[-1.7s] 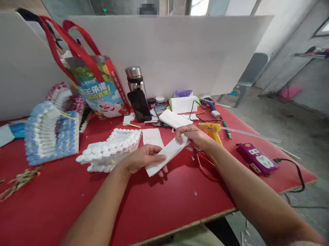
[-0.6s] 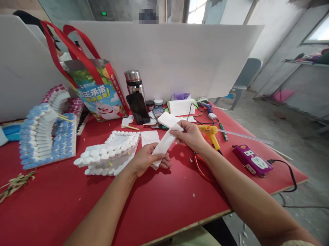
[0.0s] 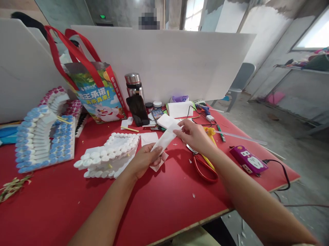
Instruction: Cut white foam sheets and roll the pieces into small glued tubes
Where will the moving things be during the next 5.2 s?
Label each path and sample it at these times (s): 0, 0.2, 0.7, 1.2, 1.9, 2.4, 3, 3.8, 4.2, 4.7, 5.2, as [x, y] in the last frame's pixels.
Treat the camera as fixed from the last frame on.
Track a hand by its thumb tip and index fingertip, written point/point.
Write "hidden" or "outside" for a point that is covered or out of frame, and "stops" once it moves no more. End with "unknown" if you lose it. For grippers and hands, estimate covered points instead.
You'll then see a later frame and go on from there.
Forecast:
red and yellow handled scissors: [200, 161] [200, 159] [205, 156] [197, 159] [191, 159] [190, 158] [195, 145] [182, 155] [188, 144] [176, 139] [193, 131]
folded white foam strip: [166, 140] [162, 136] [158, 133] [163, 134] [167, 136] [167, 137] [156, 153] [164, 152] [161, 158] [157, 151] [157, 151]
left hand: [165, 145]/[164, 153] [163, 144]/[161, 148] [159, 141]/[161, 148] [164, 142]/[163, 148] [168, 145]/[166, 153] [167, 145]/[166, 152] [157, 141]/[151, 129] [172, 152]/[169, 161] [167, 144]/[168, 149] [181, 155]/[180, 161] [180, 155]/[180, 161]
right hand: [174, 130]/[178, 129] [197, 156]/[198, 151] [206, 164]/[200, 156] [190, 169]/[187, 161] [182, 167]/[181, 159] [180, 166]/[183, 159] [192, 146]/[190, 150] [173, 166]/[175, 159] [178, 148]/[182, 145] [178, 148]/[174, 133] [185, 136]/[185, 123]

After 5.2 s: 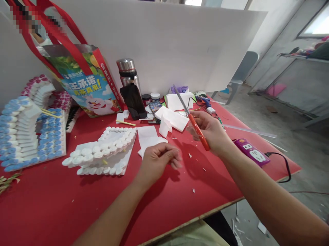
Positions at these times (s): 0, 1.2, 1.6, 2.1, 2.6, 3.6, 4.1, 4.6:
red and yellow handled scissors: [195, 124] [208, 120] [214, 117] [214, 121] [212, 123] [215, 124] [217, 124] [215, 133]
left hand: [180, 150]/[179, 157] [208, 154]/[195, 135] [211, 147]/[199, 130] [201, 140]/[204, 137] [209, 149]/[209, 147] [199, 139]/[201, 137] [213, 158]/[206, 147] unknown
right hand: [186, 130]/[185, 115] [199, 128]/[199, 113] [203, 128]/[205, 109] [202, 128]/[203, 112] [203, 131]/[202, 114] [204, 131]/[203, 116] [206, 130]/[204, 116] [203, 137]/[198, 120]

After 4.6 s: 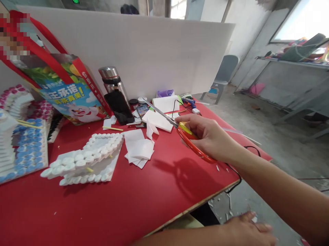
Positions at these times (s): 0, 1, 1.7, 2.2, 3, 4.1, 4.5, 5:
red and yellow handled scissors: [185, 134] [184, 158] stops
white foam offcut: [152, 129] [152, 129] [141, 137] [136, 174] stops
white foam sheet: hidden [154, 120] [153, 120] [153, 116] [136, 128] [141, 134] [143, 133] [146, 140]
right hand: [177, 138]/[174, 123] [187, 156]/[190, 155] [163, 129]/[165, 129] [167, 115]/[166, 121] [158, 116]/[155, 120] [159, 129]/[157, 127] [162, 127]/[157, 122] [166, 124]/[163, 128]

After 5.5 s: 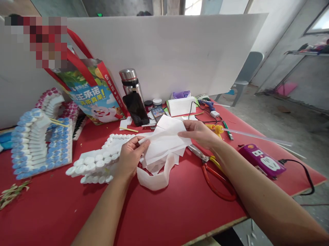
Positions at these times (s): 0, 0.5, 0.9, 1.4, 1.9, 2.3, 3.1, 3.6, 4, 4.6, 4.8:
red and yellow handled scissors: [211, 167] [211, 167] [211, 167] [211, 167] [211, 167] [211, 167] [211, 167] [209, 166] [213, 167] [212, 174] [202, 172]
white foam offcut: [155, 181] [155, 181] [155, 181] [155, 181] [155, 181] [155, 181] [157, 171] [158, 177] stops
white foam sheet: [164, 142] [163, 139] [163, 139] [169, 142] [167, 147] [163, 157] [137, 129] [127, 130] [163, 150] [157, 144] [163, 152]
left hand: [151, 141]/[148, 137] [149, 138]/[147, 135] [152, 140]/[151, 140] [155, 146]/[155, 142] [152, 145]/[154, 152] [164, 151]/[163, 145] [140, 136]/[140, 142] [134, 130]/[133, 134] [168, 147]/[167, 150] [160, 146]/[159, 148] [167, 151]/[166, 154]
right hand: [178, 135]/[175, 127] [179, 136]/[173, 128] [179, 136]/[173, 132] [187, 133]/[182, 132] [182, 132]/[185, 135] [176, 144]/[178, 142] [168, 151]/[164, 142] [217, 163]/[213, 164] [221, 177]/[213, 161] [207, 187]/[203, 173] [197, 187]/[192, 172]

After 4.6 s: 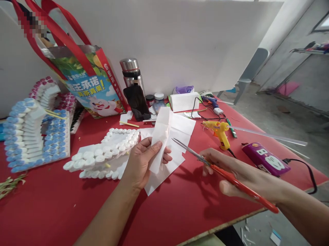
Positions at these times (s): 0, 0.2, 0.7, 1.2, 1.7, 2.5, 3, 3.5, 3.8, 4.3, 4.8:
red and yellow handled scissors: [222, 172] [213, 171] [208, 169] [205, 166] [213, 164] [215, 182] stops
white foam sheet: [160, 139] [166, 148] [167, 152] [169, 149] [158, 156] [156, 142] [149, 136] hidden hidden hidden hidden
white foam sheet: hidden hidden hidden hidden [176, 128] [177, 130] [182, 118] [169, 144] [170, 160] [172, 160] [170, 186]
left hand: [164, 142]/[163, 144] [171, 147]/[169, 150] [174, 151]/[172, 153] [174, 151]/[173, 154] [162, 143]/[159, 141] [167, 156]/[166, 159] [171, 154]/[170, 147] [155, 143]/[153, 139] [155, 148]/[157, 139] [159, 149]/[159, 139] [165, 147]/[157, 129]
right hand: [214, 186]/[208, 171] [204, 185]/[197, 169] [198, 180]/[193, 169] [197, 179]/[194, 167] [202, 168]/[207, 161] [185, 152]/[188, 154] [196, 113]/[196, 115] [186, 127]/[187, 130] [189, 121]/[186, 117] [186, 128]/[184, 123] [183, 134]/[181, 132]

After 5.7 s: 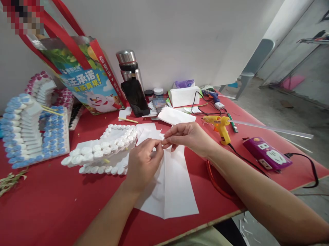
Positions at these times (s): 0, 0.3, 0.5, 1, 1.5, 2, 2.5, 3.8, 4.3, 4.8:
white foam sheet: [170, 181] [166, 182] [165, 183] [163, 188] [150, 190] [164, 190] [175, 131] [171, 143] [170, 144] [166, 140]
left hand: [160, 146]/[165, 146] [154, 141]/[157, 142] [151, 140]/[154, 141] [157, 137]/[159, 136] [149, 133]/[150, 140] [145, 128]/[149, 129] [144, 128]/[163, 132] [144, 137]/[147, 136] [142, 136]/[148, 142] [155, 138]/[151, 135]
right hand: [165, 139]/[166, 137] [165, 143]/[159, 135] [165, 142]/[159, 135] [171, 135]/[167, 130] [169, 131]/[165, 134] [166, 166]/[153, 148] [184, 117]/[183, 115] [184, 124]/[182, 123] [188, 117]/[184, 126] [180, 131]/[180, 125]

